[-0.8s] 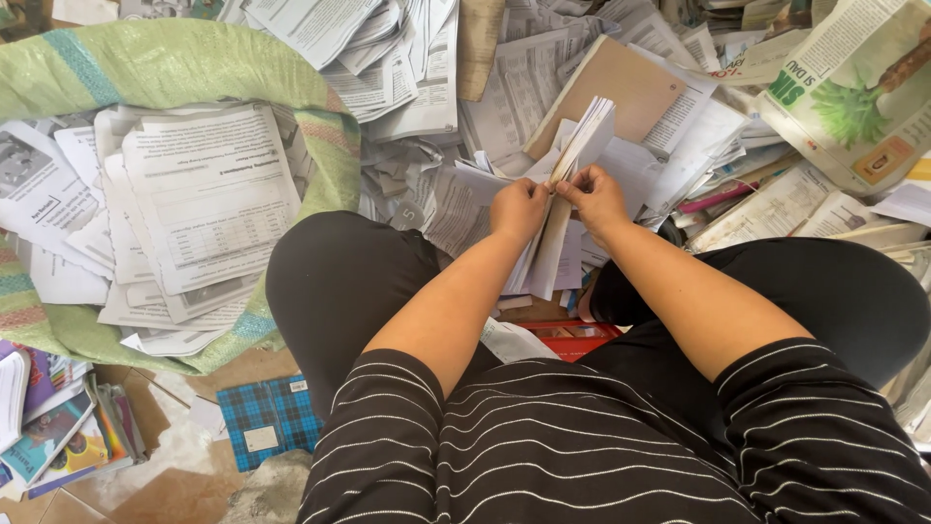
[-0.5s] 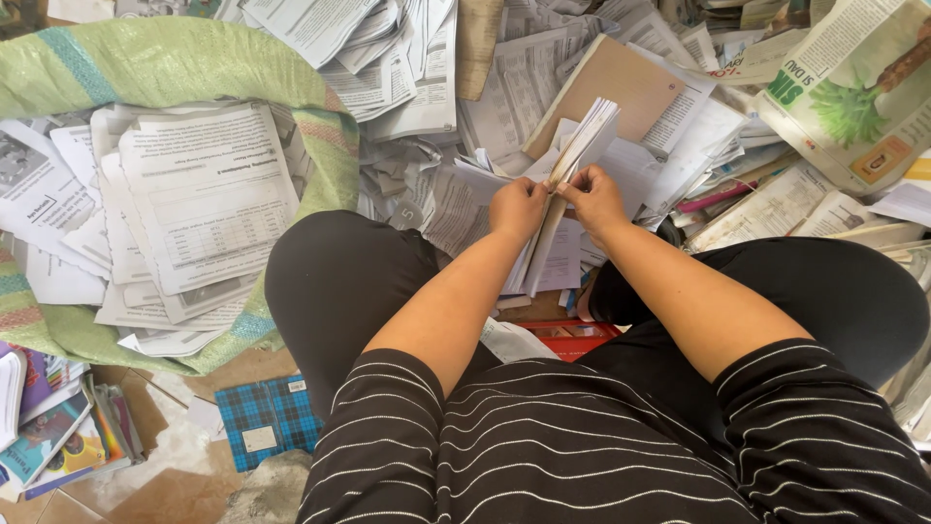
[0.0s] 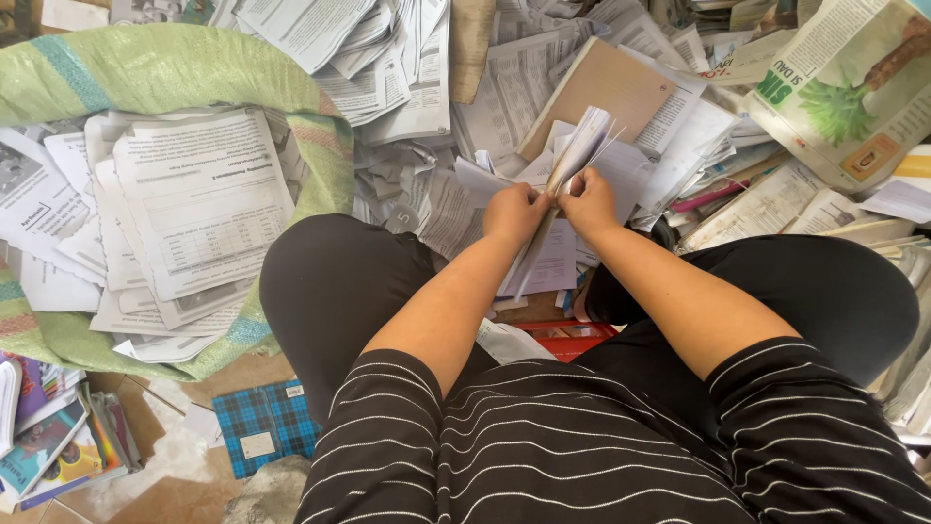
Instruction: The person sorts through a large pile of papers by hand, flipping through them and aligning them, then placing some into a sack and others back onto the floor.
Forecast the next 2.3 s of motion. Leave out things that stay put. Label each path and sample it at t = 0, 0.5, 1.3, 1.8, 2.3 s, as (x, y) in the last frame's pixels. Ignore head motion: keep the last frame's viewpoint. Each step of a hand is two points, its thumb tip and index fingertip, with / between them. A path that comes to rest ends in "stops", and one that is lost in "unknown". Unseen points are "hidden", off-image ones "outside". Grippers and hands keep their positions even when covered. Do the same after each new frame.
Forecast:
bundle of white papers: (554, 196) (551, 192) (553, 196) (540, 189) (531, 167)
left hand: (548, 195)/(533, 203) (540, 196)/(518, 197) (537, 202)/(518, 189) (499, 178)/(484, 173) (459, 170)/(447, 169)
right hand: (555, 197)/(571, 190) (566, 200)/(574, 196) (554, 198)/(577, 191) (540, 198)/(543, 215) (585, 207)/(587, 220)

